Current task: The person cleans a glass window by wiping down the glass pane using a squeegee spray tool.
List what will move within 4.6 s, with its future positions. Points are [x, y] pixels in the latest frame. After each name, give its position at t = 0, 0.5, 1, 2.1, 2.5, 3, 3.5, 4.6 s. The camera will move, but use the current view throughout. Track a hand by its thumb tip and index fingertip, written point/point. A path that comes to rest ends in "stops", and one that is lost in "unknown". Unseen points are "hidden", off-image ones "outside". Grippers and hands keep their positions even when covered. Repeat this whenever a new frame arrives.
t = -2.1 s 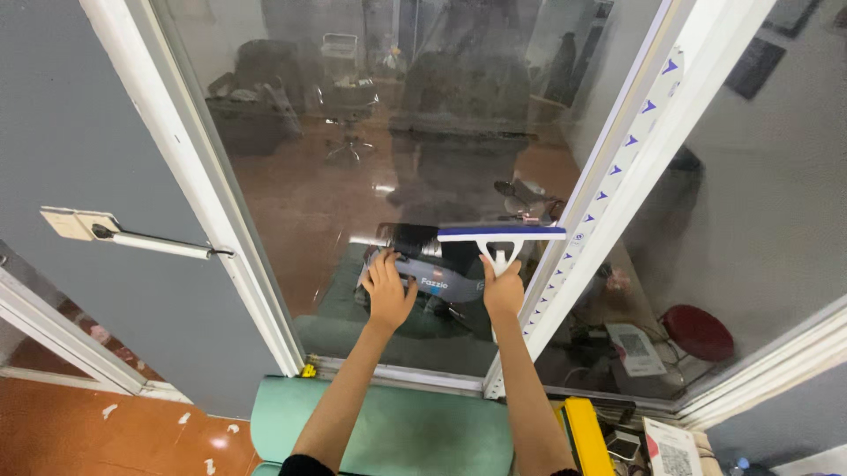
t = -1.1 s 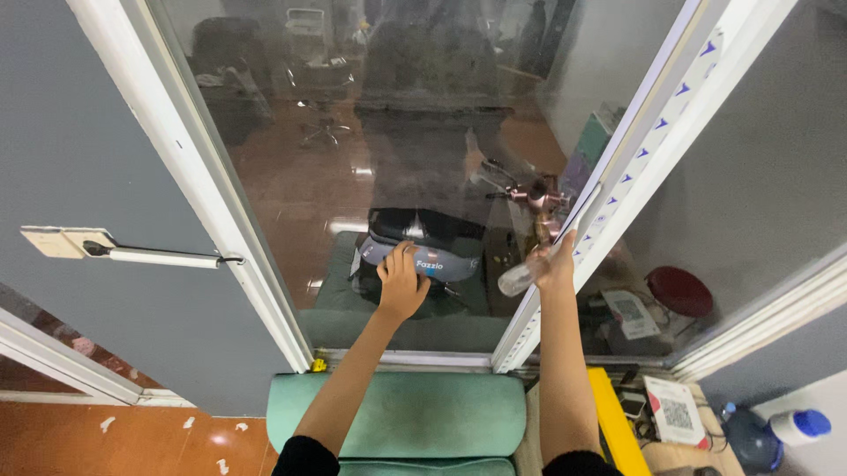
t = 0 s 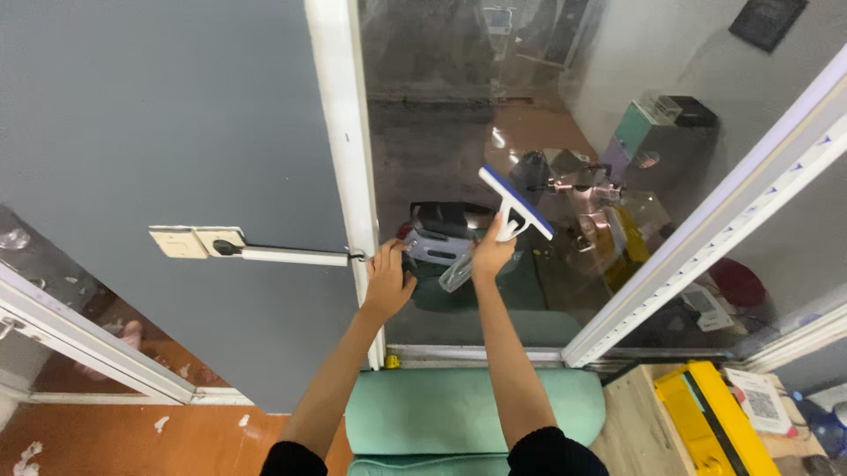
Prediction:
white spray squeegee with blue blade and clear bottle: [508, 223] [459, 231] [441, 248] [541, 237] [621, 245] [643, 260] [649, 254] [608, 319]
left hand: [408, 276]/[405, 246] [395, 274]/[385, 239] [400, 278]/[386, 243] [458, 274]/[439, 256] [525, 296]/[506, 274] [560, 305]/[543, 287] [557, 332]/[540, 314] [537, 359]/[528, 345]
right hand: [499, 215]/[495, 227] [442, 236]/[464, 245] [440, 267]/[458, 256] [530, 255]/[564, 250] [607, 262]/[642, 259] [630, 265]/[641, 274] [638, 259]/[648, 260] [596, 321]/[607, 329]

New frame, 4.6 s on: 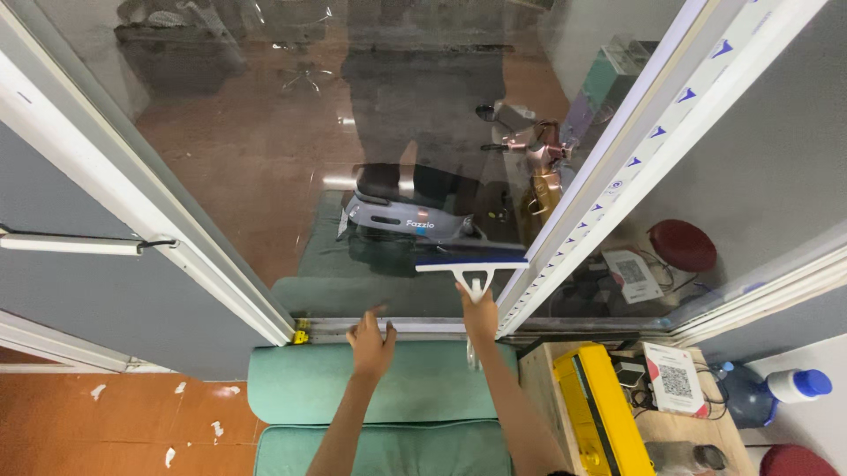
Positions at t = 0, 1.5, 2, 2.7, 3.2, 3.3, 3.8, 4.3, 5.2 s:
white spray squeegee with blue blade and clear bottle: [474, 283] [496, 348] [506, 357] [508, 349] [516, 353] [507, 352] [417, 345] [308, 363] [413, 367]
left hand: [389, 326]/[382, 311] [497, 417]/[489, 384] [502, 425]/[499, 397] [486, 429]/[477, 375] [386, 365]/[384, 354] [371, 367]/[368, 358] [294, 381]/[293, 370] [249, 376]/[246, 368] [309, 369]/[310, 358]
right hand: [458, 285]/[476, 292] [500, 351]/[482, 365] [505, 361]/[490, 377] [510, 346]/[497, 366] [519, 349]/[508, 364] [509, 350]/[497, 369] [415, 342]/[406, 362] [301, 365]/[300, 380] [412, 368]/[402, 381]

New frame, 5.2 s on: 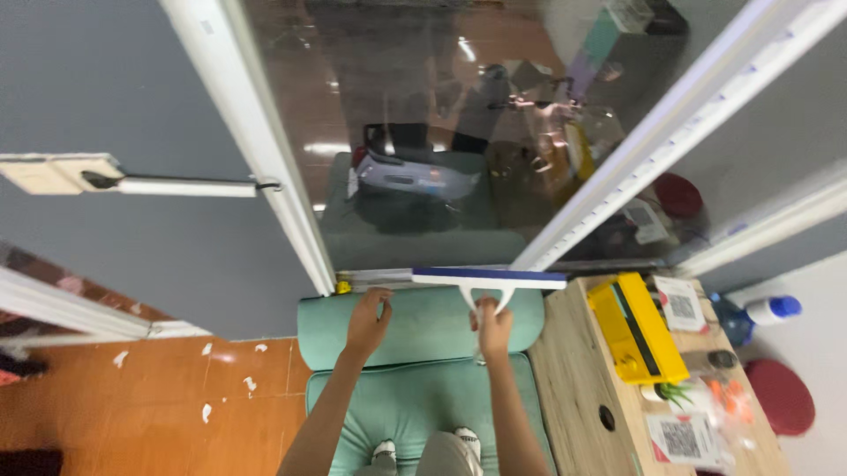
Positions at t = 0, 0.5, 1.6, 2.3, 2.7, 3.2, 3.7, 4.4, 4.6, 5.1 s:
white spray squeegee with blue blade and clear bottle: [487, 296] [558, 310] [364, 268] [353, 209] [327, 197] [330, 186] [402, 176] [529, 181] [540, 186] [581, 150]
left hand: [388, 304]/[388, 294] [454, 304]/[456, 296] [393, 312]/[395, 303] [334, 243]/[319, 207] [330, 235]/[314, 196] [346, 218]/[319, 186] [384, 205]/[359, 180] [475, 215]/[472, 186] [484, 224]/[480, 194] [495, 217]/[490, 189]
right hand: [487, 297]/[477, 310] [558, 312]/[546, 320] [350, 287]/[362, 262] [352, 231]/[372, 219] [331, 217]/[347, 206] [347, 207]/[351, 193] [412, 191]/[426, 181] [527, 198]/[549, 193] [533, 203]/[553, 202] [568, 160]/[572, 160]

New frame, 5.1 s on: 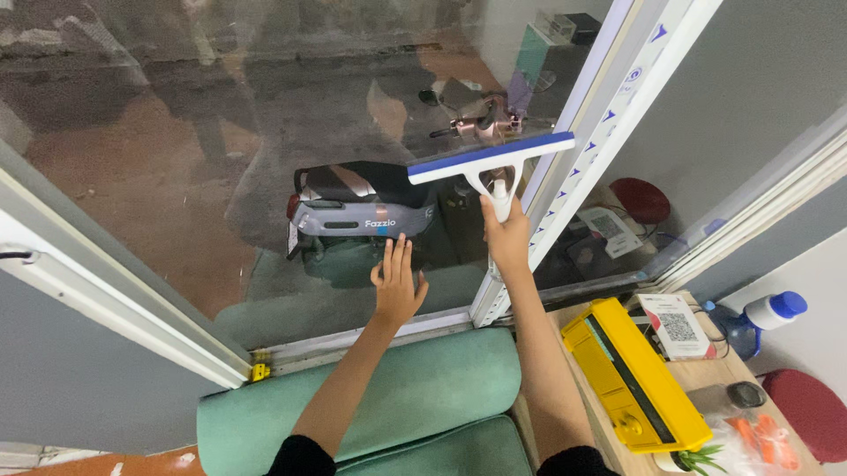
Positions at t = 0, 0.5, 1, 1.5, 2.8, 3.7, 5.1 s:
white spray squeegee with blue blade and clear bottle: [498, 185] [481, 230] [469, 258] [482, 269] [300, 236] [217, 232] [359, 259]
left hand: [420, 275]/[405, 244] [438, 272]/[420, 247] [426, 309]/[409, 285] [396, 328]/[381, 303] [210, 325]/[172, 307] [194, 333]/[157, 309] [286, 322]/[262, 310]
right hand: [483, 199]/[491, 198] [468, 240]/[471, 242] [460, 266]/[455, 272] [483, 269]/[472, 277] [281, 242]/[286, 241] [204, 249]/[238, 238] [355, 281]/[383, 259]

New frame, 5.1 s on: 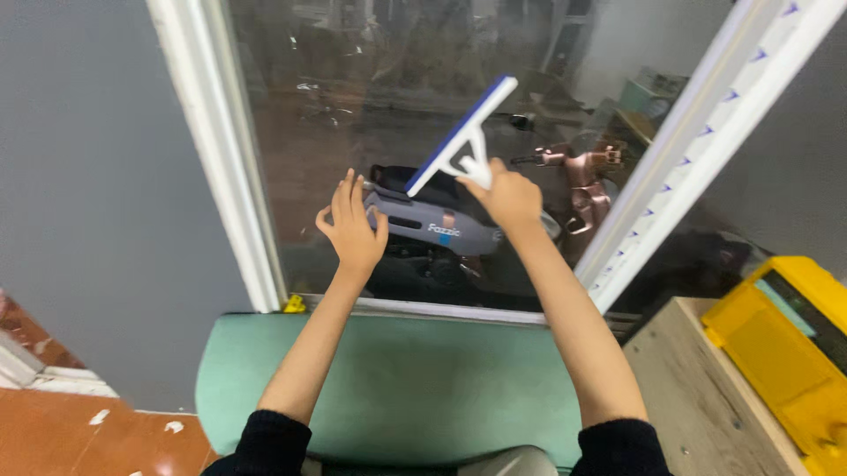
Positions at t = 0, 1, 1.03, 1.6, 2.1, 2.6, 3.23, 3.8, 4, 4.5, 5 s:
white spray squeegee with blue blade and clear bottle: [471, 159] [587, 160] [591, 155] [593, 132] [546, 215] [531, 239] [598, 232] [482, 210] [417, 206] [363, 205] [345, 199]
left hand: [374, 208]/[357, 176] [461, 249]/[458, 222] [462, 249]/[459, 222] [481, 240]/[484, 213] [471, 268]/[469, 244] [473, 270]/[470, 244] [482, 264]/[481, 240] [368, 245]/[361, 222] [316, 243]/[306, 218] [279, 238]/[253, 206] [283, 246]/[266, 210]
right hand: [460, 182]/[495, 169] [575, 170]/[573, 175] [578, 163]/[577, 170] [576, 139]/[579, 155] [532, 221]/[542, 227] [519, 241]/[518, 256] [609, 230]/[578, 240] [475, 204]/[456, 221] [407, 198]/[395, 206] [350, 199]/[343, 211] [341, 220]/[354, 203]

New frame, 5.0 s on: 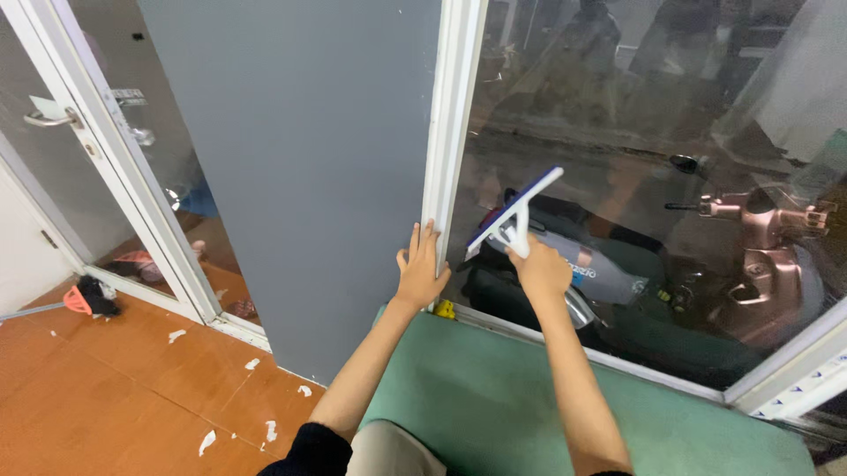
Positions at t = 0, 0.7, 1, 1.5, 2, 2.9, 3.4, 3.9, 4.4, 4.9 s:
white spray squeegee with blue blade and clear bottle: [513, 230] [471, 235] [492, 240] [544, 253] [604, 279] [798, 356] [570, 304] [461, 270] [507, 288] [490, 299]
left hand: [446, 267]/[437, 231] [450, 273]/[430, 244] [468, 285]/[452, 263] [514, 298]/[508, 274] [578, 307]/[578, 277] [662, 352]/[665, 324] [489, 293]/[486, 271] [431, 287]/[436, 263] [441, 287]/[446, 266] [461, 309]/[469, 289]
right hand: [508, 251]/[521, 235] [463, 253]/[491, 246] [483, 257]/[511, 252] [535, 272]/[566, 269] [593, 299]/[629, 296] [777, 375]/[826, 378] [564, 322]/[589, 313] [458, 287]/[476, 277] [504, 304]/[526, 296] [490, 315]/[512, 305]

